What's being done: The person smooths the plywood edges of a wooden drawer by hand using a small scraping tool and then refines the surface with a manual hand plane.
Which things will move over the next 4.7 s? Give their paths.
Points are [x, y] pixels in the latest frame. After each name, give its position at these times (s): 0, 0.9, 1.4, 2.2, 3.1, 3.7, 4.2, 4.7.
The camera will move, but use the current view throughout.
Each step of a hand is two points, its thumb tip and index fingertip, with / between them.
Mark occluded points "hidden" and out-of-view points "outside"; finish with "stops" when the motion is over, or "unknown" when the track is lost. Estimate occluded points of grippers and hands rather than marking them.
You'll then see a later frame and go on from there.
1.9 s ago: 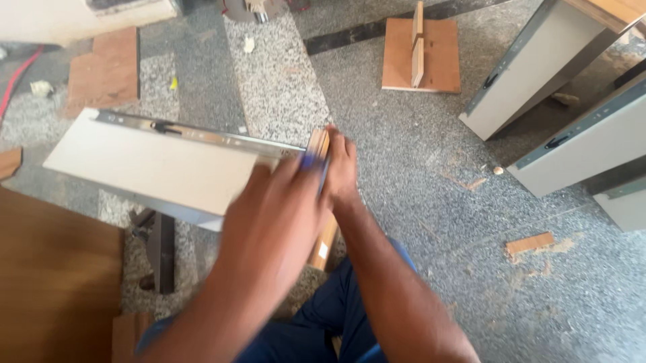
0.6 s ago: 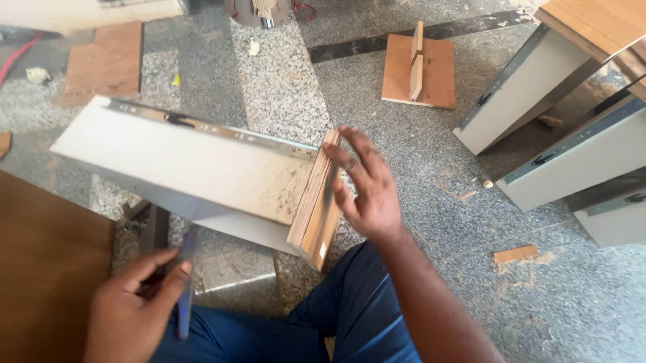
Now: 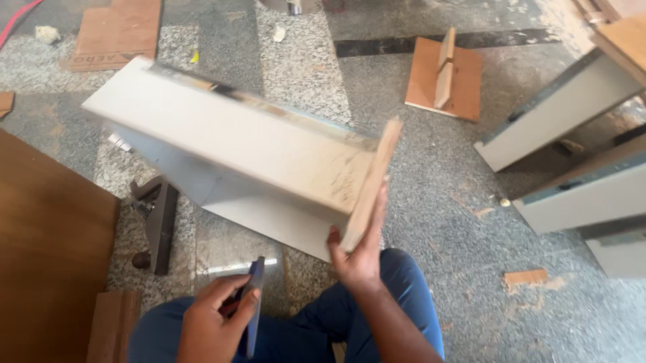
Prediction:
white plywood drawer with wood front: [247, 161] [290, 160] [288, 159] [287, 160] [291, 159] [286, 167] [281, 169] [273, 171]
small blue and red block plane: [250, 306] [262, 288] [269, 263] [308, 241] [335, 205] [358, 176] [372, 160] [391, 117]
left hand: [257, 289]/[250, 273] [266, 286]/[260, 274] [271, 254]/[265, 242] [318, 252]/[317, 237] [343, 217]/[341, 201] [362, 189]/[363, 169] [374, 173]/[377, 153] [398, 126]/[399, 113]
right hand: [334, 226]/[387, 188] [368, 146]/[385, 134] [323, 217]/[344, 207] [290, 275]/[305, 256] [291, 267]/[305, 252] [290, 263]/[310, 246] [288, 262]/[312, 244] [289, 261]/[317, 241]

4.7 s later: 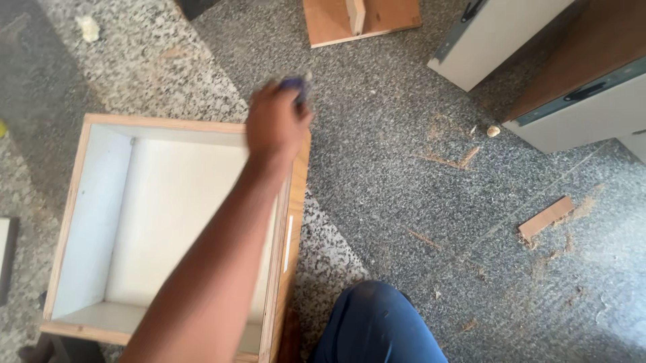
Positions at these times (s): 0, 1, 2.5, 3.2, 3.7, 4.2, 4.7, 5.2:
white plywood drawer with wood front: [177, 237] [201, 203] [218, 167] [191, 196] [189, 194] [192, 188] [188, 193] [193, 186]
small blue and red block plane: [291, 99] outside [272, 333] outside [269, 304] [265, 337] [261, 157] outside
left hand: [308, 108]/[300, 88] outside [285, 348]/[275, 331] outside/[219, 358] [282, 311]/[272, 293] [279, 356]/[270, 333] [272, 171]/[264, 161] outside
right hand: [255, 336]/[279, 290] [282, 342]/[286, 311] [288, 314]/[294, 313] [276, 360]/[295, 288] [272, 362]/[269, 323] [281, 347]/[279, 311] [280, 352]/[288, 288] [245, 351]/[240, 302]

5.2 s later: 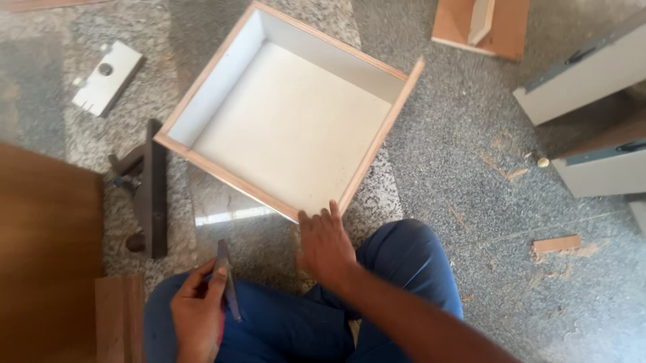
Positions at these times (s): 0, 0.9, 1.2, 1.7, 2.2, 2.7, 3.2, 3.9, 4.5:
white plywood drawer with wood front: [288, 113] [278, 116] [278, 116] [278, 116] [278, 116] [279, 116] [244, 148] [254, 155] [298, 124]
small blue and red block plane: [224, 282] [248, 285] [309, 246] [357, 174] [250, 194] [197, 311] [153, 346] outside [248, 319]
left hand: [223, 272]/[220, 262] [253, 275]/[247, 261] [319, 258]/[316, 241] [361, 187]/[364, 167] [234, 173]/[251, 168] [167, 301]/[186, 279] [114, 337]/[136, 300] outside/[116, 328] [196, 305]/[251, 256]
right hand: [292, 247]/[303, 209] [368, 217]/[355, 183] [377, 198]/[366, 165] [391, 204]/[385, 178] [330, 264]/[318, 214] [313, 244]/[309, 217] [275, 256]/[295, 220] [439, 141]/[387, 138] [513, 139]/[460, 124]

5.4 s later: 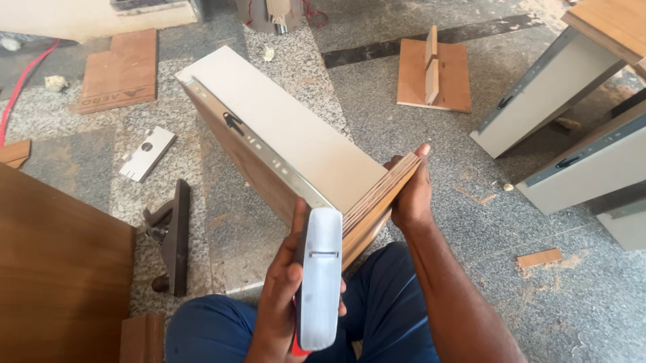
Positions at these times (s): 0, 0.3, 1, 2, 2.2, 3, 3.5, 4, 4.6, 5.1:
white plywood drawer with wood front: [298, 156] [291, 169] [270, 164] [253, 159] [259, 157] [244, 157] [249, 159] [254, 148] [242, 150] [241, 150]
small blue and red block plane: [319, 280] [359, 300] [327, 304] [372, 173] [382, 168] [379, 148] [386, 161] [386, 154] [394, 126] [395, 137]
left hand: [293, 264]/[306, 206] [337, 305]/[341, 255] [324, 295]/[320, 256] [391, 209]/[378, 179] [398, 205]/[381, 174] [393, 169]/[385, 144] [400, 183]/[384, 165] [403, 181]/[383, 159] [403, 140]/[388, 148] [400, 162]/[387, 152]
right hand: [430, 148]/[398, 171] [429, 142]/[406, 179] [423, 120]/[385, 149] [405, 115]/[382, 126] [406, 117]/[382, 122] [381, 116]/[379, 102] [385, 111]/[375, 110] [393, 106]/[375, 115] [366, 120]/[366, 114] [382, 113]/[366, 112]

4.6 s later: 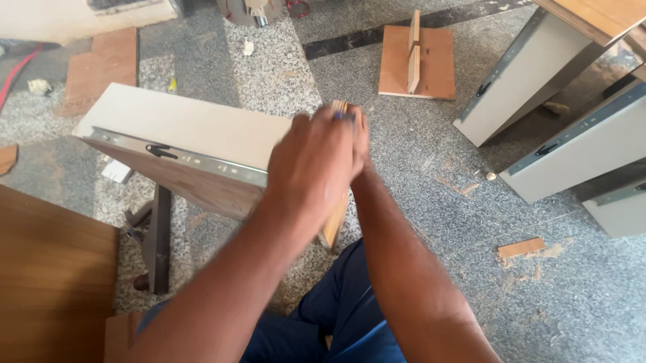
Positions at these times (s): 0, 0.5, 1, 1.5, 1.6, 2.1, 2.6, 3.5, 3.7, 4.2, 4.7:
white plywood drawer with wood front: [217, 156] [217, 156] [218, 161] [218, 161] [219, 168] [220, 172] [223, 160] [226, 161] [227, 163] [219, 156] [222, 161]
small blue and red block plane: [340, 129] [343, 140] [329, 169] [322, 180] [327, 174] [321, 198] [339, 154] [351, 90] [336, 166] [331, 148] [341, 129]
left hand: [348, 143]/[337, 153] [349, 167]/[336, 156] [339, 198]/[324, 177] [336, 212]/[325, 188] [339, 211]/[328, 184] [342, 228]/[330, 194] [346, 178]/[330, 172] [368, 107]/[359, 100] [337, 200]/[328, 179] [341, 169]/[333, 147] [351, 145]/[335, 136]
right hand: [337, 120]/[338, 113] [352, 112]/[337, 112] [355, 113]/[340, 115] [348, 122]/[343, 114] [349, 121]/[342, 119] [349, 119]/[342, 116] [337, 125]/[340, 113] [332, 119]/[325, 114] [341, 118]/[333, 119] [328, 126]/[334, 112] [329, 126]/[341, 112]

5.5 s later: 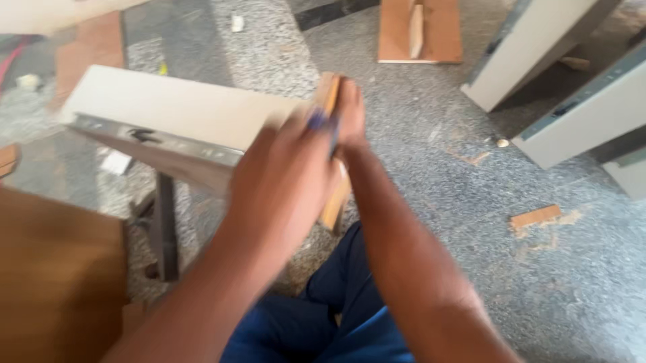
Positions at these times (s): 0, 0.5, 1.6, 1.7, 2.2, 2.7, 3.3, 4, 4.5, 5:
small blue and red block plane: [317, 133] [248, 163] hidden hidden [222, 198] [264, 233] [296, 201] [316, 139] [310, 102] hidden
left hand: [340, 157]/[328, 129] [264, 164]/[256, 146] [324, 115]/[319, 112] [325, 93]/[319, 100] [242, 221]/[240, 149] [266, 278]/[281, 206] [321, 217]/[306, 180] [314, 192]/[302, 169] [329, 144]/[318, 118] [337, 99]/[329, 91]
right hand: [332, 93]/[328, 88] [353, 86]/[336, 88] [314, 106]/[326, 96] [327, 95]/[332, 95] [347, 82]/[335, 86] [346, 81]/[335, 82] [350, 84]/[336, 81] [335, 94]/[339, 88] [343, 89]/[332, 93] [336, 89]/[330, 90]

